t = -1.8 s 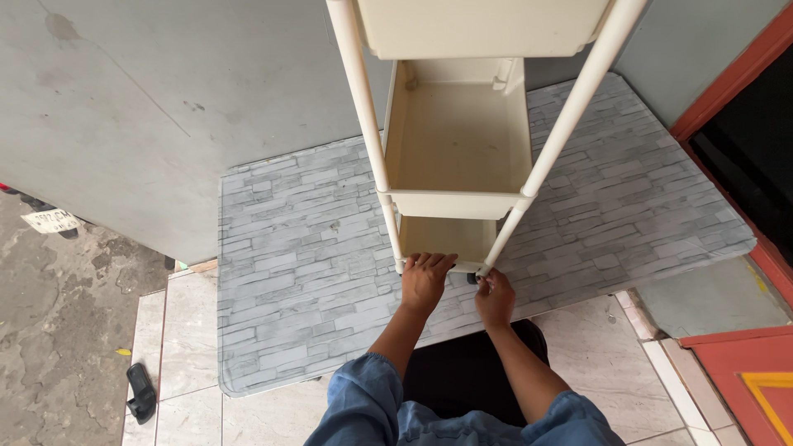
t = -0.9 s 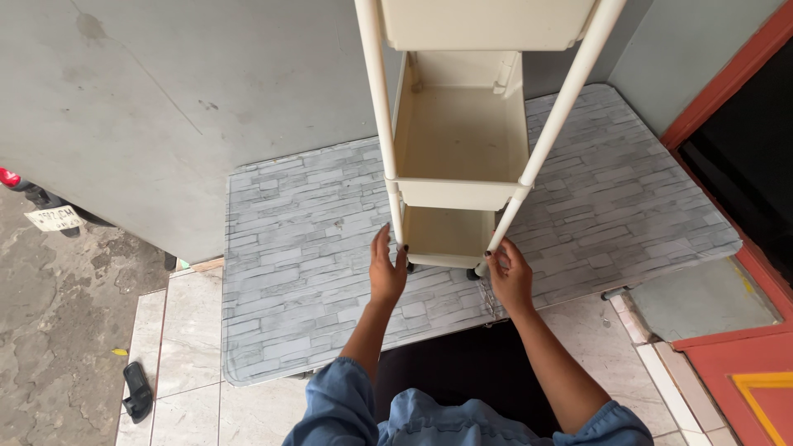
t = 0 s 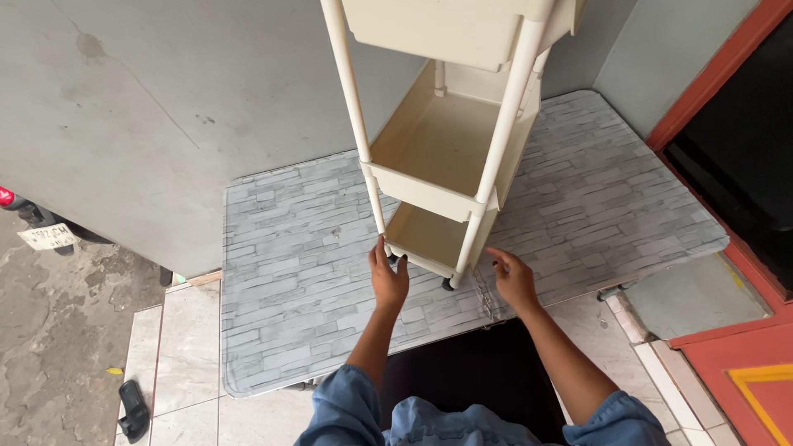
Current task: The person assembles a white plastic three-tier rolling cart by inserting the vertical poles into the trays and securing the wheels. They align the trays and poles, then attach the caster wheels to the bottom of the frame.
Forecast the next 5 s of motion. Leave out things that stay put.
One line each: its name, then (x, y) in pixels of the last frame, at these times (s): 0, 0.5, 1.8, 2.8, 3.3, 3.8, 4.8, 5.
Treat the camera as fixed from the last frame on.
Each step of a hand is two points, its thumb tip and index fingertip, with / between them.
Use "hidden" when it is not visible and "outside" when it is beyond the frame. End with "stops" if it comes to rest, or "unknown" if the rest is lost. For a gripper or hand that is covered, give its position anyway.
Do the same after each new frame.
white plastic three-tier rolling cart: (451, 139) (456, 141) (483, 155) (485, 151) (486, 158) stops
left hand: (402, 258)/(378, 235) (450, 268)/(445, 250) (408, 256)/(406, 244) (424, 232)/(417, 244) (421, 233)/(415, 250) (421, 235)/(416, 251) (414, 229)/(412, 236) (402, 229)/(382, 212)
right hand: (494, 263)/(488, 247) (511, 234)/(511, 210) (478, 210)/(479, 204) (526, 217)/(522, 214) (546, 219)/(549, 208) (541, 204)/(546, 226) (531, 220)/(535, 227) (560, 213)/(578, 189)

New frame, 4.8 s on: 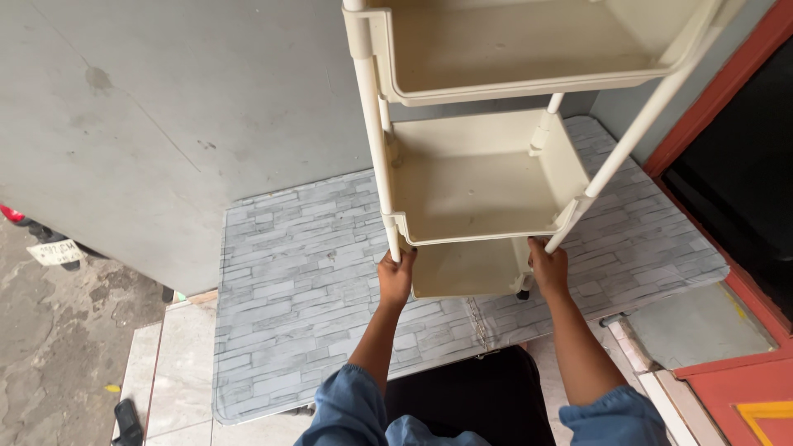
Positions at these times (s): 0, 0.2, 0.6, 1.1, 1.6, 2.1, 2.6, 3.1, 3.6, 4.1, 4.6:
white plastic three-tier rolling cart: (478, 186) (479, 186) (479, 186) (480, 185) (481, 188) (480, 192) (478, 191) (482, 186) (469, 167) (465, 152) (459, 154)
left hand: (412, 251)/(409, 258) (399, 252)/(379, 234) (403, 189)/(382, 164) (401, 156)/(402, 187) (404, 165)/(397, 192) (403, 162)/(398, 194) (398, 173)/(393, 194) (413, 247)/(389, 218) (399, 211)/(382, 177) (395, 180)/(378, 142) (421, 208)/(394, 168)
right hand: (529, 244)/(533, 252) (557, 241)/(575, 217) (605, 160)/(623, 130) (593, 138)/(604, 168) (597, 151)/(620, 178) (599, 143)/(624, 175) (595, 147)/(612, 173) (580, 207)/(582, 180) (546, 207)/(553, 184) (536, 210)/(533, 180) (509, 216)/(515, 196)

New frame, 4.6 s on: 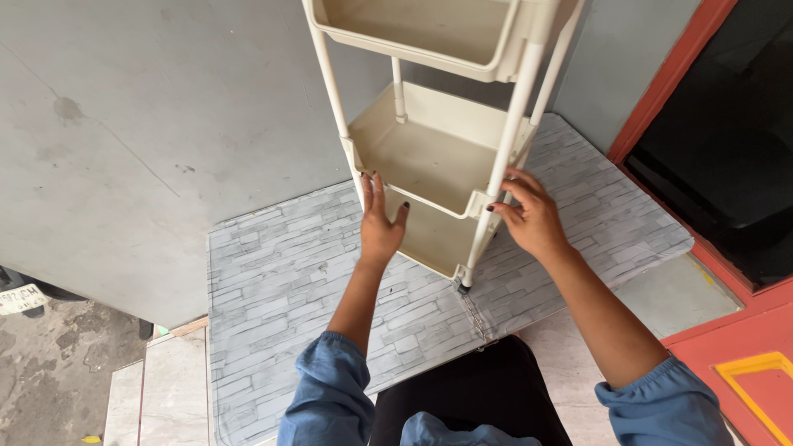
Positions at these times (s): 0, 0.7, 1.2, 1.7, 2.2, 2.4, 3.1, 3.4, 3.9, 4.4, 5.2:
left hand: (405, 208)/(375, 171) (409, 227)/(392, 183) (422, 231)/(422, 213) (419, 227)/(421, 218) stops
right hand: (490, 206)/(494, 187) (450, 222)/(461, 205) (456, 202)/(442, 187) (447, 198)/(438, 191) (432, 188)/(440, 190) (417, 167)/(444, 190) (417, 171)/(441, 192) (424, 162)/(457, 179) (418, 151)/(440, 182) (415, 177)/(451, 191) (419, 164)/(435, 188)

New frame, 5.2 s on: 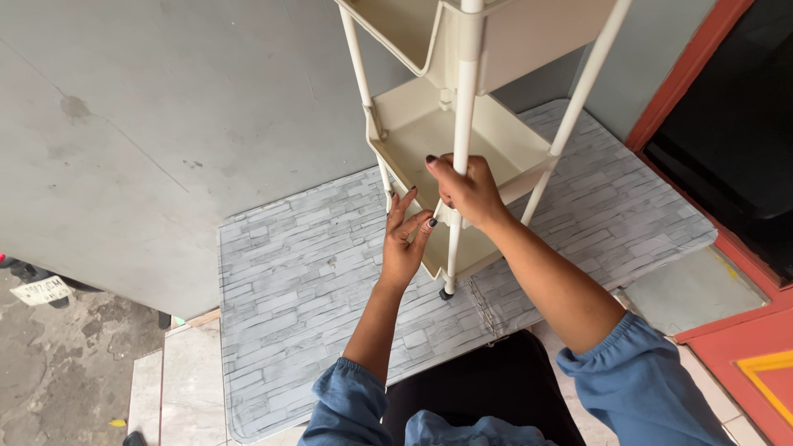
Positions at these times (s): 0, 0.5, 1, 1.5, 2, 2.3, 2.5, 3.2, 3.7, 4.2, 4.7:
white plastic three-tier rolling cart: (456, 154) (454, 159) (451, 156) (449, 153) (443, 157) stops
left hand: (435, 224)/(435, 216) (459, 248)/(430, 216) (428, 235)/(410, 206) (413, 231)/(389, 205) (472, 210)/(469, 186) (469, 203)/(467, 192) stops
right hand: (431, 161)/(448, 185) (569, 144)/(594, 116) (544, 165)/(541, 143) (527, 181)/(525, 167) (501, 149)/(527, 167) (497, 143)/(531, 164) (498, 139)/(528, 167) (499, 145)/(533, 164) (502, 133)/(526, 171) (498, 153)/(538, 167) (501, 143)/(532, 172)

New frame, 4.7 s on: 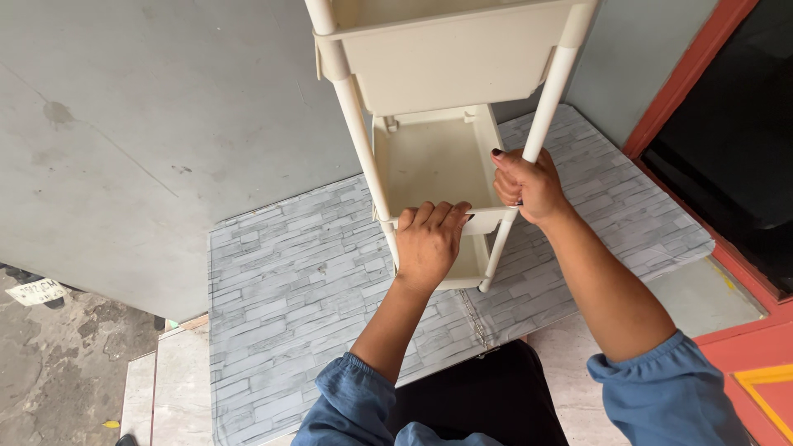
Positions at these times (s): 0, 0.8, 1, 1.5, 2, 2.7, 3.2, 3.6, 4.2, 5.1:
left hand: (466, 216)/(464, 206) (466, 217)/(464, 206) (465, 217)/(464, 207) (464, 218)/(463, 208) (464, 219)/(462, 208) (439, 227)/(453, 211) (420, 257)/(412, 257) (423, 247)/(405, 257) (424, 241)/(415, 251) (418, 225)/(413, 236)
right hand: (500, 153)/(530, 183) (496, 162)/(531, 183) (500, 157)/(527, 186) (502, 160)/(528, 180) (495, 150)/(521, 185) (515, 192)/(523, 171) (488, 239)/(489, 238) (475, 237)/(483, 239) (477, 235)/(485, 239) (477, 223)/(484, 231)

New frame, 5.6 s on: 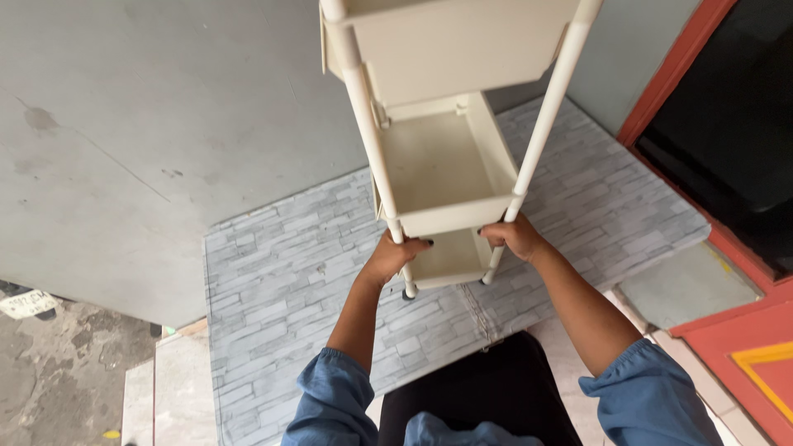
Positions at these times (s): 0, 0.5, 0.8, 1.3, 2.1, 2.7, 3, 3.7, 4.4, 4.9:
white plastic three-tier rolling cart: (440, 160) (444, 153) (442, 154) (448, 155) (453, 154) (454, 154) (457, 154) (442, 153) (444, 149) (444, 147)
left hand: (428, 246)/(424, 241) (421, 222)/(417, 238) (421, 228)/(417, 242) (431, 251)/(414, 263) (426, 241)/(420, 263) (426, 243)/(422, 266) (423, 241)/(425, 262) (467, 283)/(464, 269) (479, 265)/(485, 262) (480, 263)/(484, 261)
right hand: (483, 229)/(494, 232) (482, 213)/(484, 214) (485, 219)/(487, 220) (484, 254)/(495, 261) (488, 237)/(496, 255) (492, 231)/(503, 250) (497, 226)/(500, 250) (507, 283)/(504, 269) (495, 277)/(495, 264) (491, 276)/(494, 261)

